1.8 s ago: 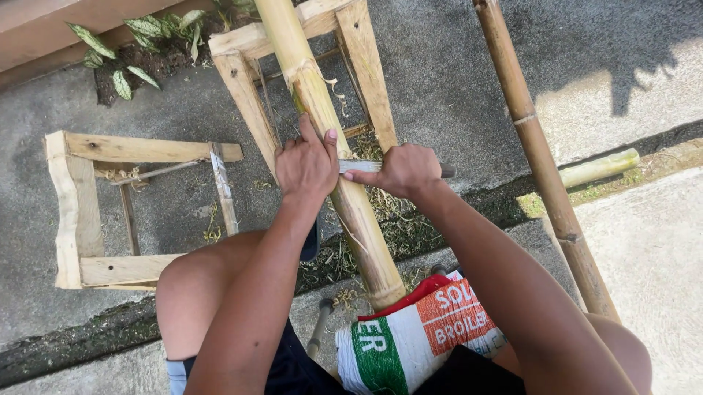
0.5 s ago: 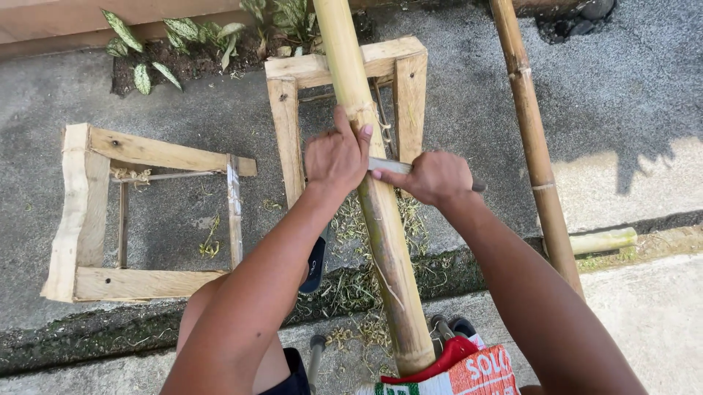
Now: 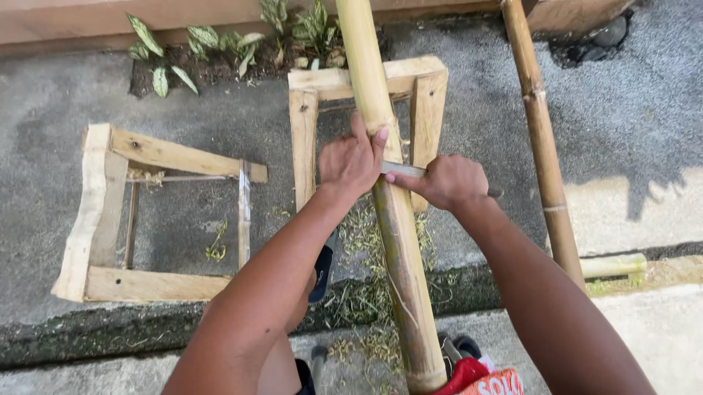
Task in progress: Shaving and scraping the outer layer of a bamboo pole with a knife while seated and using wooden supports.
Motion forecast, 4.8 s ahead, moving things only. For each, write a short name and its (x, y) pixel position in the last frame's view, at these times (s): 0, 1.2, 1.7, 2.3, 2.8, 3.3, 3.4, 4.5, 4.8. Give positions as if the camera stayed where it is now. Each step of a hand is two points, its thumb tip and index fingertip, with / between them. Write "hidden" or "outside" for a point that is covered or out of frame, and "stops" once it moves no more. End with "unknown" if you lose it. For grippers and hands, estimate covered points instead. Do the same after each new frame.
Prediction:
steel knife with dark handle: (420, 173) (419, 140) (416, 140) (417, 130) (414, 118) (408, 137) (408, 152) (414, 147) (419, 154)
thick pale green bamboo pole: (384, 159) (390, 144) (385, 147) (386, 141) (383, 127) (383, 145) (381, 156) (385, 153) (387, 156)
left hand: (384, 130)/(353, 109) (391, 94)/(363, 73) (384, 97)/(359, 84) (383, 88)/(358, 71) (386, 71)/(360, 52) (382, 91)/(360, 73) (381, 107)/(358, 89) (386, 97)/(370, 65) (400, 103)/(383, 68)
right hand: (388, 182)/(439, 193) (393, 148)/(443, 163) (385, 148)/(436, 166) (388, 138)/(438, 154) (384, 126)/(433, 145) (381, 140)/(431, 163) (377, 155)/(425, 172) (388, 148)/(433, 173) (389, 154)/(433, 182)

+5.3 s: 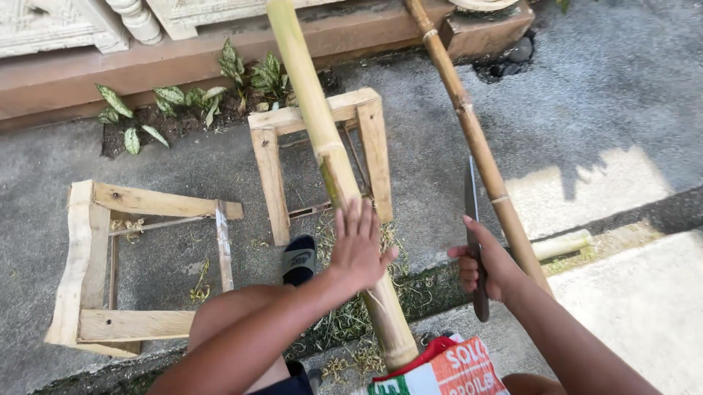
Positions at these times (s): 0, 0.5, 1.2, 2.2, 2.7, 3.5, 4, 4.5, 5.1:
steel knife with dark handle: (473, 230) (416, 287) (390, 305) (399, 304) (397, 300) (376, 247) (377, 260) (379, 248) (382, 241)
thick pale green bamboo pole: (337, 170) (334, 176) (327, 184) stops
left hand: (396, 245)/(374, 210) (405, 394)/(360, 353) (411, 358)/(372, 331) (408, 357)/(371, 331) (408, 360)/(368, 333) (404, 359)/(378, 331) stops
right hand: (471, 216)/(457, 255) (416, 296)/(430, 311) (376, 319)/(411, 312) (383, 318)/(417, 313) (381, 310)/(411, 301) (360, 257)/(397, 265) (365, 278)/(407, 270) (366, 268)/(407, 258) (373, 263)/(411, 253)

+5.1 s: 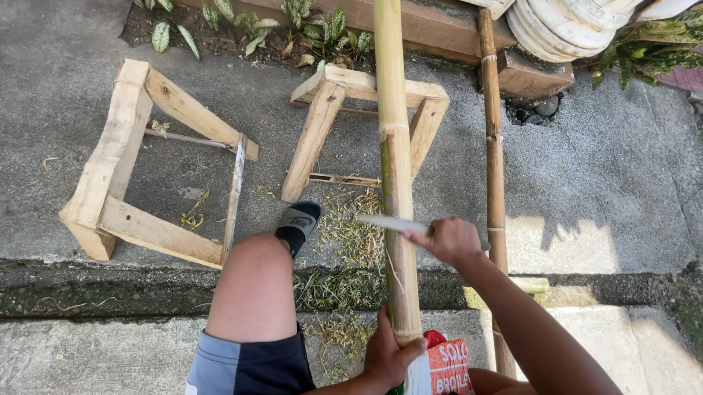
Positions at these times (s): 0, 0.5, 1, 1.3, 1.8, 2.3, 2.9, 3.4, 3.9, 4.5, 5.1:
steel knife with dark handle: (417, 228) (410, 224) (413, 154) (414, 201) (404, 165) (413, 131) (426, 263) (411, 213) (420, 151) (416, 219) (417, 213)
right hand: (406, 245)/(437, 247) (399, 234)/(430, 240) (401, 165)/(437, 182) (402, 210)/(436, 217) (396, 170)/(430, 188) (402, 139)/(441, 157) (415, 273)/(438, 268) (411, 215)/(420, 228) (418, 151)/(426, 177) (412, 223)/(431, 227) (410, 221)/(433, 222)

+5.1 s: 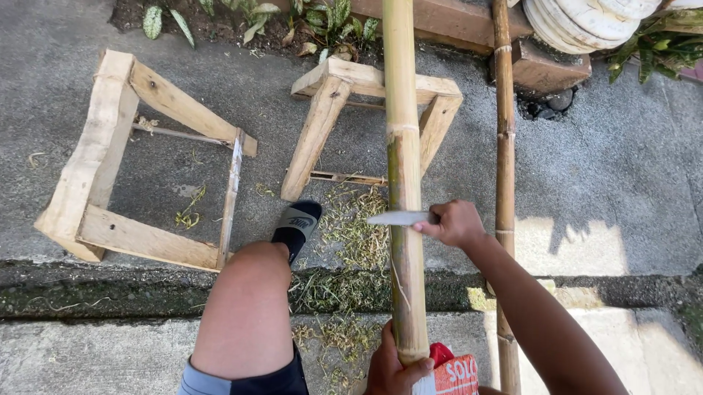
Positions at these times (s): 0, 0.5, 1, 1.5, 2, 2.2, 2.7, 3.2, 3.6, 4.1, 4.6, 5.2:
steel knife with dark handle: (423, 218) (418, 162) (420, 157) (415, 151) (451, 220) (496, 293) (437, 333) (439, 346) (441, 353) (448, 366) (442, 356) (444, 348)
thick pale green bamboo pole: (404, 162) (409, 161) (408, 162) (408, 161) (407, 158) (398, 155) (400, 156) (424, 171) (402, 157) (404, 161) (405, 161) (408, 166)
left hand: (430, 361)/(404, 318) (431, 360)/(404, 316) (430, 361)/(406, 316) (429, 360)/(404, 315) (426, 350)/(399, 309) (417, 339)/(398, 309) (416, 337)/(393, 328) (423, 331)/(402, 314) (401, 315)/(380, 310) (407, 314)/(385, 280) (407, 313)/(387, 281) (412, 306)/(395, 298)
right hand: (415, 227)/(439, 228) (413, 166)/(428, 183) (414, 157)/(429, 172) (411, 149)/(424, 161) (452, 222)/(442, 257) (479, 303)/(486, 310) (425, 351)/(454, 346) (444, 358)/(455, 354) (438, 366)/(458, 363) (422, 375)/(467, 391) (419, 368)/(465, 382) (421, 358)/(465, 374)

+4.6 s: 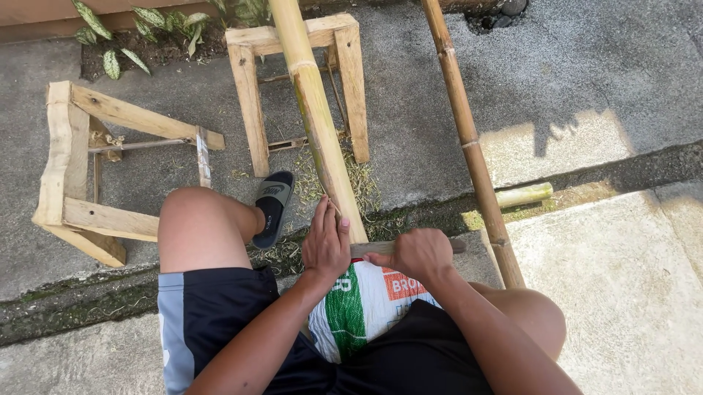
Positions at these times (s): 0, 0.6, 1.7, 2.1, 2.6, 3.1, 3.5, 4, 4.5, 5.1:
steel knife with dark handle: (387, 249) (385, 241) (371, 206) (359, 171) (337, 101) (333, 75) (345, 171) (376, 236) (377, 230) (358, 191)
thick pale green bamboo pole: (313, 101) (313, 103) (313, 98) (311, 99) (318, 97) (330, 109) (302, 97) (302, 97) (298, 99) (311, 107)
left hand: (344, 220)/(328, 203) (344, 212)/(336, 214) (330, 176)/(323, 164) (318, 137)/(314, 133) (301, 70)/(292, 62) (298, 41)/(292, 37) (310, 111)/(305, 92) (355, 328)/(342, 311) (353, 235)/(345, 241) (321, 166)/(311, 163)
right hand: (367, 262)/(416, 267) (364, 253)/(411, 259) (351, 217)/(395, 220) (337, 179)/(382, 188) (316, 111)/(362, 120) (313, 88)/(357, 95) (347, 175)/(383, 197) (366, 244)/(405, 241) (360, 243)/(399, 238) (336, 201)/(380, 203)

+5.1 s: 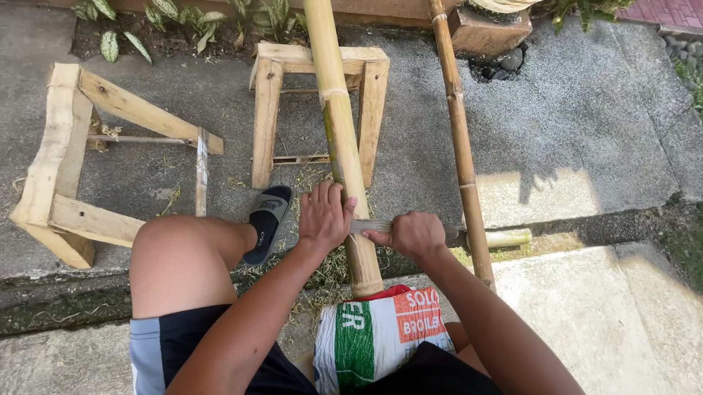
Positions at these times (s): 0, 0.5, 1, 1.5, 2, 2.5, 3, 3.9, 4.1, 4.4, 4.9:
steel knife with dark handle: (387, 227) (400, 276) (393, 262) (395, 260) (397, 254) (389, 222) (391, 222) (392, 185) (391, 201) (386, 161) (390, 187)
thick pale green bamboo pole: (339, 126) (344, 124) (341, 134) (345, 130) (344, 128) (340, 124) (339, 127) (349, 131) stops
left hand: (354, 196)/(339, 189) (365, 248)/(347, 228) (356, 228)/(339, 209) (355, 226)/(339, 207) (358, 217)/(341, 198) (350, 184)/(336, 167) (352, 185)/(337, 169) (351, 142)/(339, 130) (350, 158)/(338, 145) (347, 114)/(336, 107) (348, 148)/(338, 137)
right hand: (365, 235)/(406, 241) (383, 283)/(420, 292) (375, 267)/(418, 278) (376, 270)/(419, 282) (378, 264)/(418, 274) (369, 231)/(408, 244) (372, 232)/(411, 246) (370, 194)/(410, 208) (371, 208)/(409, 223) (365, 169)/(407, 187) (368, 194)/(411, 212)

